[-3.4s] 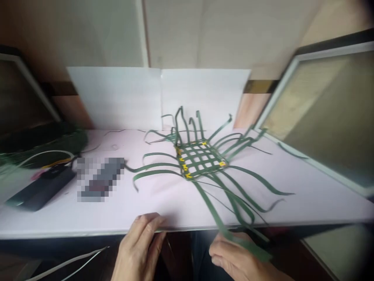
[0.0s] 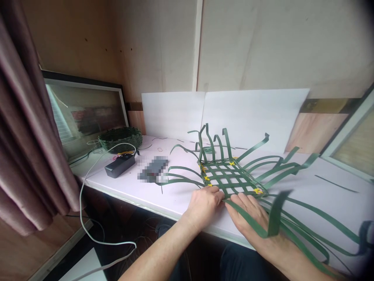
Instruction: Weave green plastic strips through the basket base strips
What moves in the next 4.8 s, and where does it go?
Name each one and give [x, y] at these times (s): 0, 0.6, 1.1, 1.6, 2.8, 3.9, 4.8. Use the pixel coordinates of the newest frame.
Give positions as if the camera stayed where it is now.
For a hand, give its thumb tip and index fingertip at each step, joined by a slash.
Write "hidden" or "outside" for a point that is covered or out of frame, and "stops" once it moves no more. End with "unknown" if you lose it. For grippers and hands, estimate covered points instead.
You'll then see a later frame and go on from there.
green woven basket base with yellow clips: [230, 178] [229, 177] [235, 176] [238, 179] [237, 180] [238, 180] [241, 182]
thin green plastic weaving strip: hidden hidden [330, 273] outside outside outside outside
left hand: [221, 200]/[218, 205] [222, 201]/[219, 204] [223, 194]/[218, 199] [223, 194]/[218, 199] [224, 194]/[217, 199] [227, 197]/[223, 196] [226, 196]/[225, 195]
right hand: [240, 207]/[234, 212] [241, 198]/[233, 204] [240, 192]/[236, 195] unknown

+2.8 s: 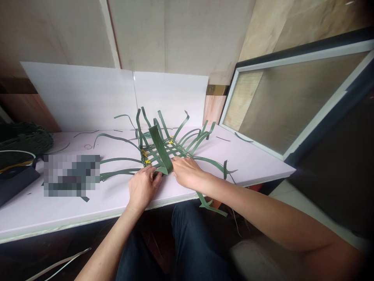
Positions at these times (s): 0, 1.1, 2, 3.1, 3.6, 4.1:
green woven basket base with yellow clips: [165, 156] [165, 156] [167, 157] [170, 159] [173, 159] [174, 158]
thin green plastic weaving strip: [227, 201] [224, 206] [227, 204] [185, 175] [254, 222] [258, 242]
left hand: [159, 172]/[155, 179] [162, 173]/[160, 174] [161, 173]/[161, 172] [163, 171]/[162, 175] [163, 173]/[160, 179] [166, 175]/[161, 182]
right hand: [177, 171]/[174, 171] [170, 165]/[168, 166] [170, 164]/[173, 168] [193, 183]/[198, 189] unknown

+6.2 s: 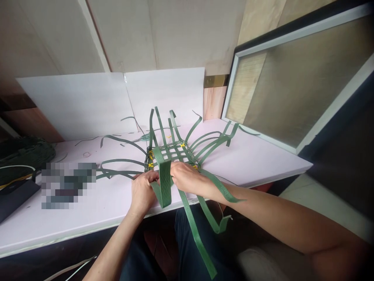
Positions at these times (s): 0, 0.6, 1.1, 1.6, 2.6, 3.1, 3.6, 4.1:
thin green plastic weaving strip: [219, 206] [226, 210] [223, 209] [206, 195] [220, 208] [225, 211] hidden hidden
left hand: [162, 178]/[160, 184] [144, 199]/[149, 189] [166, 180]/[171, 177] [165, 180]/[168, 179] [164, 177]/[164, 183] [165, 176]/[162, 184] [167, 175]/[165, 181] [169, 175]/[169, 175]

